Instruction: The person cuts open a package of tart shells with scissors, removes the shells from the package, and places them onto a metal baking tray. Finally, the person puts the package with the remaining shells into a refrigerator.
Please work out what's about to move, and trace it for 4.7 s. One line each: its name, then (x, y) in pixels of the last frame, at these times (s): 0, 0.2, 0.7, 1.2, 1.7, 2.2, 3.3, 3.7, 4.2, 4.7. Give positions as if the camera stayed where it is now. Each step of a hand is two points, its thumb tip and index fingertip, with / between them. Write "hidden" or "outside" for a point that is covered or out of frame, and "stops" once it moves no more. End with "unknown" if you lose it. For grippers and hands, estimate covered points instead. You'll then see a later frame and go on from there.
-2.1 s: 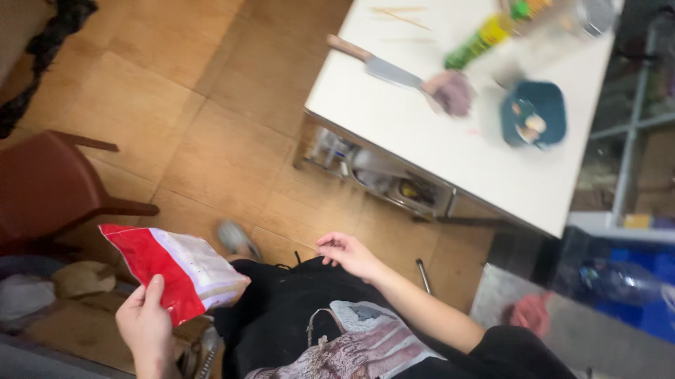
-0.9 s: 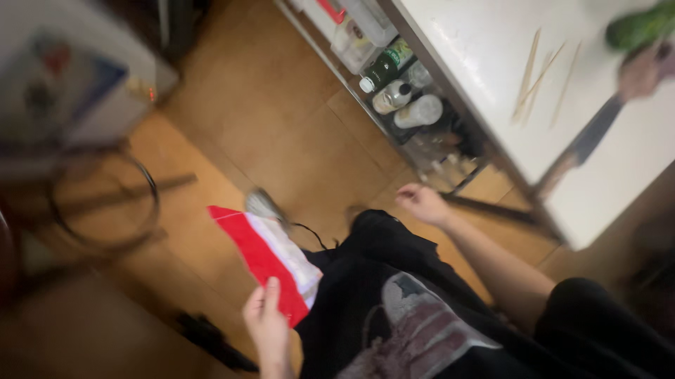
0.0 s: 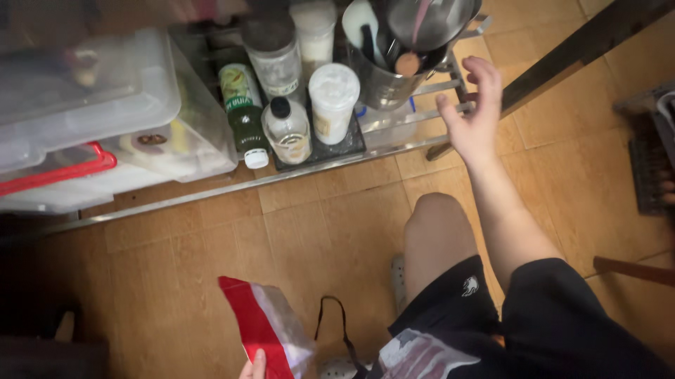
red and lilac tart shell package: (266, 328) (284, 328) (290, 310) (302, 314) (306, 314) (310, 302) (307, 307) (310, 303) (312, 296) (314, 299)
wooden-handled utensil: (407, 65) (407, 65) (399, 53) (412, 26) stops
steel utensil pot: (388, 65) (388, 65) (388, 65) (388, 65) (388, 65) (388, 65) (395, 80) (401, 83) (393, 85) (393, 85)
left hand: (262, 344)/(269, 335) (277, 337)/(285, 329) (282, 330)/(291, 323) (295, 331)/(303, 322) (300, 331)/(307, 323) (301, 317)/(307, 314) (304, 315)/(313, 317) (305, 315)/(314, 319) (306, 316)/(314, 322) (310, 318)/(319, 322)
right hand: (439, 100)/(461, 69) (405, 82)/(425, 43) (417, 83)/(416, 65) (445, 71)/(454, 65) (426, 58)/(429, 41) (417, 30)/(425, 16) (445, 33)/(441, 27) (407, 91)/(420, 67) (458, 62)/(484, 23) (424, 81)/(425, 78)

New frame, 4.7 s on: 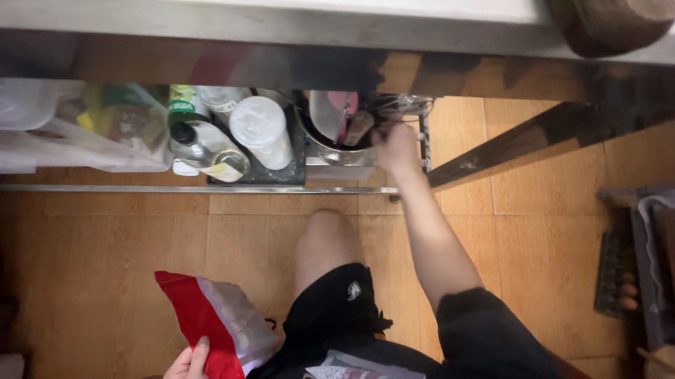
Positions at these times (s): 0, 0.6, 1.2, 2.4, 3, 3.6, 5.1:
red and lilac tart shell package: (216, 321) (212, 316) (173, 321) hidden hidden hidden hidden
black-handled scissors: hidden hidden (410, 187) hidden hidden outside hidden
left hand: (204, 341)/(214, 346) (200, 331)/(207, 331) (165, 334)/(181, 326) unknown
right hand: (373, 136)/(375, 132) (354, 129)/(361, 130) (459, 203)/(429, 189) unknown

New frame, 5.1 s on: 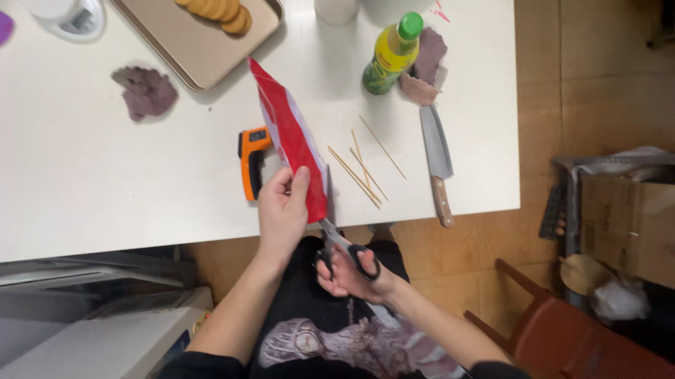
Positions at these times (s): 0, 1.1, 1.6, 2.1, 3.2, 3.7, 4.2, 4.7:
red and lilac tart shell package: (292, 142) (295, 157) (292, 161) (298, 159) (302, 179) (300, 180) (339, 180) (566, 186)
black-handled scissors: (333, 236) (325, 237) (325, 216) (327, 206) (456, 163) (434, 136) stops
left hand: (303, 167)/(303, 191) (301, 178)/(310, 195) (299, 176)/(306, 196) (306, 179)/(311, 198) (297, 179)/(312, 185) (283, 179)/(297, 179) (329, 197)/(338, 194) (555, 166)/(552, 166)
right hand: (374, 252)/(331, 256) (359, 250)/(325, 256) (358, 220)/(311, 236) (352, 211)/(307, 220) (452, 185)/(470, 181) (553, 275)/(543, 259) outside outside

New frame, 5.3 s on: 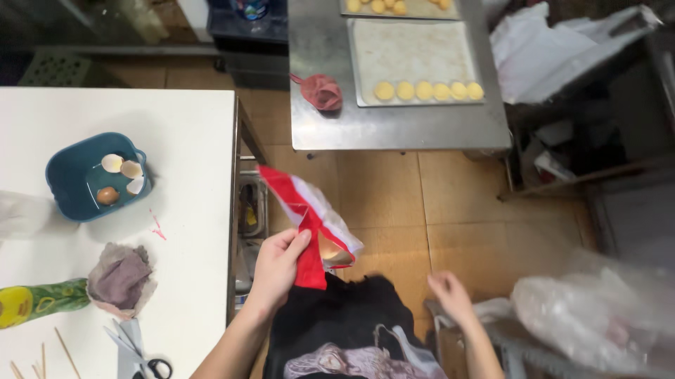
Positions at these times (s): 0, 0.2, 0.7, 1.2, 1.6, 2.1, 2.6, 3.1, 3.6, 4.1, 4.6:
red and lilac tart shell package: (312, 226) (310, 182) (298, 168) (238, 127) (301, 76) (328, 91) (332, 97) (333, 109) (337, 107) (340, 110) (336, 106)
dusty red cloth pot holder: (321, 92) (321, 92) (316, 97) (162, 142) stops
left hand: (306, 235)/(315, 248) (313, 182)/(322, 195) (294, 154)/(308, 162) (241, 86)/(253, 94) (295, 57)/(306, 62) (332, 72)/(343, 82) (306, 38)/(314, 49) (325, 100)/(313, 97) (331, 92)/(322, 72) (327, 100)/(324, 80) (334, 94)/(321, 77)
right hand: (429, 279)/(432, 280) (400, 172)/(402, 169) (328, 113)/(319, 88) (249, 87)/(241, 81) (317, 83)/(313, 53) (349, 80)/(348, 77) (359, 96)/(364, 93) (358, 98)/(353, 88) (354, 117)/(364, 96) (351, 117)/(361, 97) (345, 107)/(350, 91)

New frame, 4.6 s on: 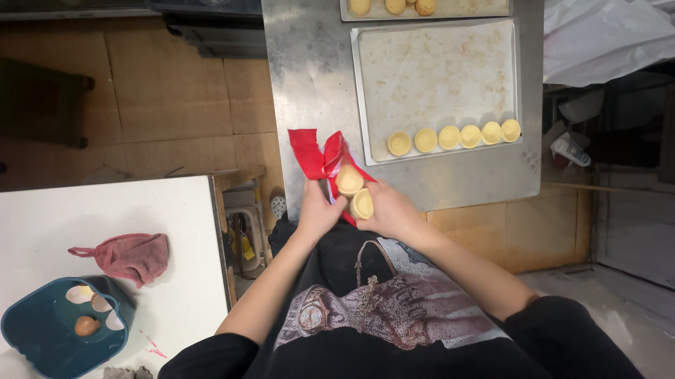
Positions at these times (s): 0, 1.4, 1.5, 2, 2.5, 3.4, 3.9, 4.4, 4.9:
red and lilac tart shell package: (343, 179) (342, 189) (342, 177) (328, 139) (328, 128) stops
stack of tart shells: (362, 204) (373, 192) (370, 169) (366, 81) (423, 119) (382, 194) (362, 206) (389, 171) (390, 171)
single tart shell: hidden hidden hidden hidden hidden (417, 150) (395, 161) (432, 180) (455, 179)
left hand: (342, 193)/(325, 166) (319, 170)/(317, 170) (312, 147)/(309, 152) (291, 75)/(286, 85) (373, 126)/(351, 102) (384, 198)/(377, 181) (360, 208)/(353, 192) (394, 171)/(370, 151) (393, 165)/(373, 145)
right hand: (358, 222)/(363, 189) (376, 211)/(362, 186) (373, 189)/(358, 168) (358, 99)/(359, 82) (415, 140)/(417, 106) (410, 167)/(410, 140) (387, 176)/(387, 148) (424, 192)/(428, 168) (443, 190)/(452, 168)

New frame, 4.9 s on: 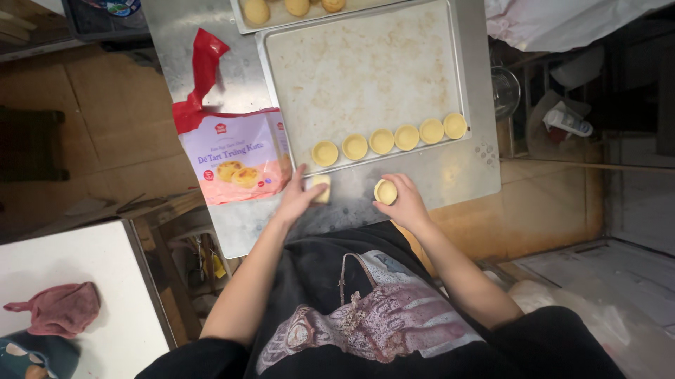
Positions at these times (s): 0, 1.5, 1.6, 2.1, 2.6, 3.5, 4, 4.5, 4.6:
stack of tart shells: (320, 188) (294, 228) (294, 229) (294, 227) (316, 210) (357, 246) (415, 187) (438, 180) (433, 180)
single tart shell: (386, 192) (305, 160) (306, 160) (388, 105) (448, 101) (450, 96) stops
single tart shell: hidden hidden hidden hidden hidden (376, 248) (430, 182) (446, 176) (442, 177)
left hand: (322, 181)/(303, 160) (298, 233)/(293, 216) (298, 233)/(293, 216) (297, 234)/(292, 216) (319, 219)/(314, 199) (369, 270)/(366, 235) (442, 201)/(423, 166) (462, 189)/(445, 156) (458, 191)/(441, 158)
right hand: (376, 204)/(384, 178) (310, 177)/(298, 147) (313, 175)/(299, 146) (379, 117)/(398, 91) (436, 115)/(464, 89) (379, 251)/(370, 226) (435, 194)/(425, 167) (455, 183)/(434, 162) (452, 186)/(430, 165)

